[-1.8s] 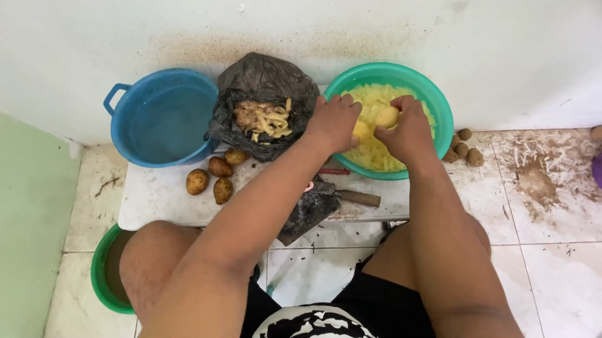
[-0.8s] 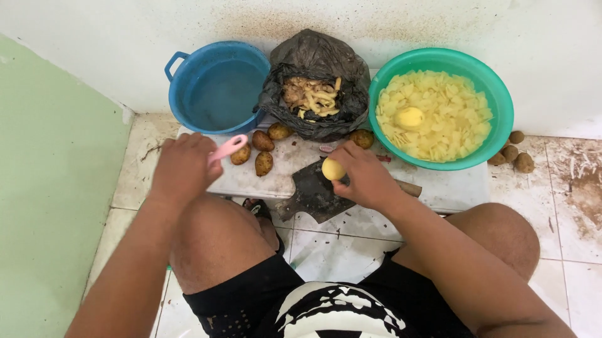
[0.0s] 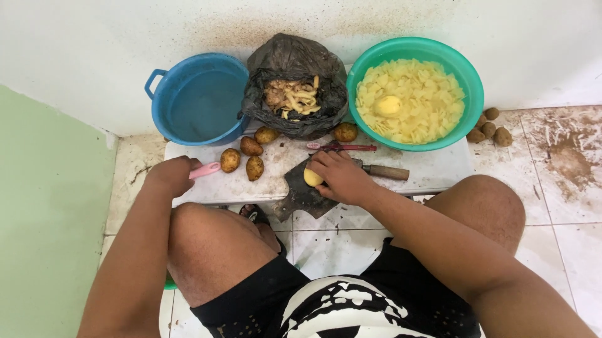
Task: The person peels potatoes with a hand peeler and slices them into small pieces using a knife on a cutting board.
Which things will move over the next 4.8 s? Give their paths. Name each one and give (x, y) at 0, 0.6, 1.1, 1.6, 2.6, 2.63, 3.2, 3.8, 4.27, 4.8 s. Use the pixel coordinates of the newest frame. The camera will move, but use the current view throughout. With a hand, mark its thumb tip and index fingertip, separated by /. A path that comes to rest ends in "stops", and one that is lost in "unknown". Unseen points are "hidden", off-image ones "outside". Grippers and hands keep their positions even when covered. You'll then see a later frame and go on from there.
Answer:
peeled potato: (313, 176) (312, 178) (319, 177) (325, 173) (330, 170) (328, 170) (320, 173) (319, 168) stops
unpeeled brown potato: (345, 131) (345, 131) (342, 131) (345, 131) hidden hidden (214, 160) stops
wooden-handled knife: (369, 169) (369, 169) (369, 169) (369, 169) (369, 169) (369, 169) (357, 163) (358, 178) (336, 194) (335, 192)
left hand: (189, 182)/(195, 167) (225, 179)/(224, 172) (317, 192)/(321, 164) (321, 186)/(322, 160) (335, 181)/(319, 161) (333, 183)/(318, 162) (324, 186)/(315, 157) (324, 181)/(315, 151) (320, 174)/(314, 153) (317, 170)/(313, 156)
right hand: (318, 189)/(314, 171) (321, 187)/(311, 174) (353, 141)/(349, 121) (345, 142)/(358, 124) (214, 171)/(199, 161) (209, 173)/(199, 165) (374, 180)/(373, 165) (365, 182)/(358, 196) (342, 201)/(334, 215) (340, 200)/(333, 216)

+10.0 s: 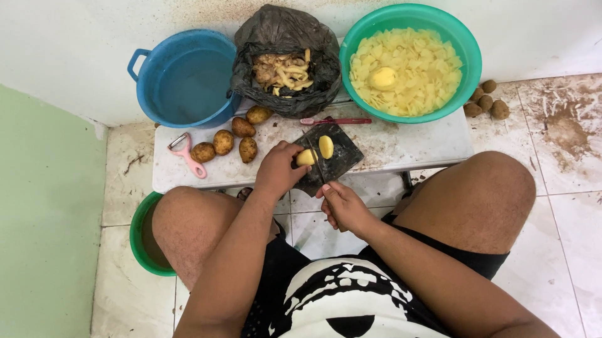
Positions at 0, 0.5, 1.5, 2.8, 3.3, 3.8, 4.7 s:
right hand: (328, 185)/(319, 198) (327, 186)/(321, 204) (329, 186)/(323, 203) (328, 188)/(321, 206) (327, 191)/(321, 209) stops

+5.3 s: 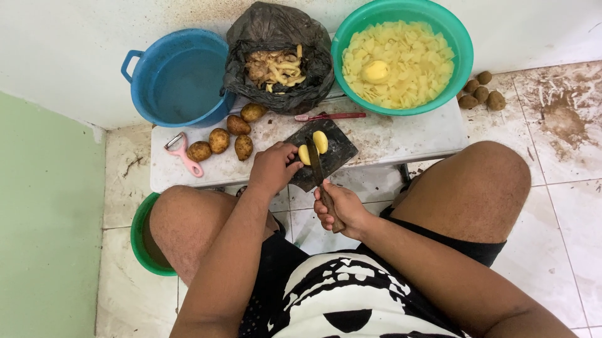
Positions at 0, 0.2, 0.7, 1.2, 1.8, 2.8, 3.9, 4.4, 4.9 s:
left hand: (299, 166)/(295, 153) (301, 169)/(295, 153) (301, 165)/(293, 153) (300, 155)/(289, 148) (316, 156)/(291, 128) (299, 163)/(289, 140) (311, 161)/(298, 140) (308, 158)/(299, 140) (302, 158)/(295, 147)
right hand: (328, 179)/(318, 195) (320, 189)/(319, 205) (327, 179)/(317, 196) (321, 189)/(316, 207) (327, 189)/(321, 209) (330, 183)/(324, 204) stops

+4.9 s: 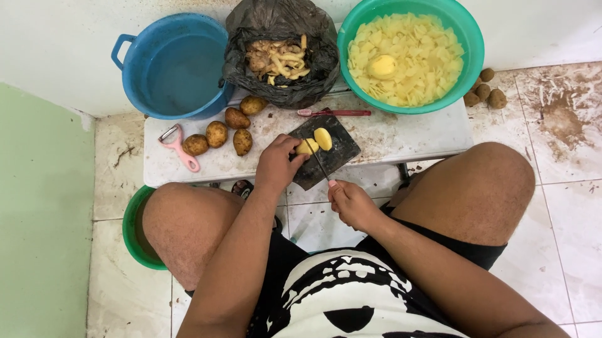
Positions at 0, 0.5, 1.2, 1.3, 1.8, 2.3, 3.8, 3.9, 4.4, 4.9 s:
peeled potato: (307, 146) (308, 147) (308, 146) (307, 146) (312, 147) (295, 123) (289, 160) (292, 159) stops
wooden-handled knife: (325, 174) (326, 175) (323, 178) (324, 177) (355, 159) (357, 156) (317, 186) (317, 184) (315, 187) (313, 187)
left hand: (305, 156)/(299, 143) (303, 157)/(299, 144) (301, 157)/(297, 143) (300, 157)/(296, 142) (326, 156)/(310, 122) (305, 130)/(293, 112) (287, 172)/(281, 153) (291, 173)/(282, 155) (288, 173)/(283, 159) (288, 172)/(284, 160)
right hand: (335, 180)/(332, 203) (334, 181)/(332, 205) (333, 180)/(327, 201) (336, 185)/(330, 205) (364, 166)/(351, 185) (364, 163)/(351, 182) (329, 190)/(327, 214) (329, 189)/(327, 212) (324, 193)/(323, 215) (322, 193)/(322, 215)

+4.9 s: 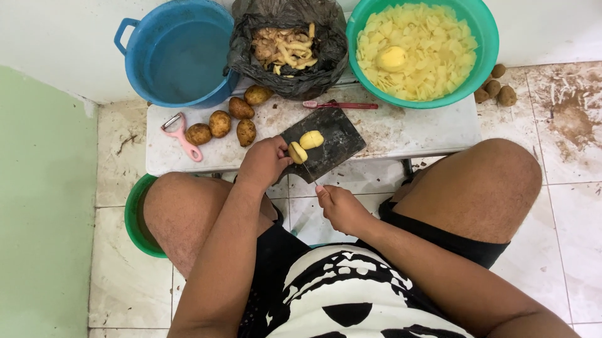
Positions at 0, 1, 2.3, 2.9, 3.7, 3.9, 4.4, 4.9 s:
wooden-handled knife: (313, 180) (338, 171) (322, 180) (319, 181) (317, 177) (317, 178) (322, 177) (322, 176)
left hand: (288, 164)/(284, 153) (308, 154)/(283, 141) (298, 167)/(284, 146) (296, 154)/(286, 137) (300, 156)/(289, 133) (294, 156)/(287, 137) (286, 162)/(288, 145) (298, 158)/(290, 144)
right hand: (322, 186)/(322, 209) (346, 176)/(339, 198) (334, 188)/(331, 210) (329, 189)/(325, 212) (325, 184)/(322, 207) (326, 184)/(322, 208) (329, 182)/(326, 205) (330, 180)/(326, 203)

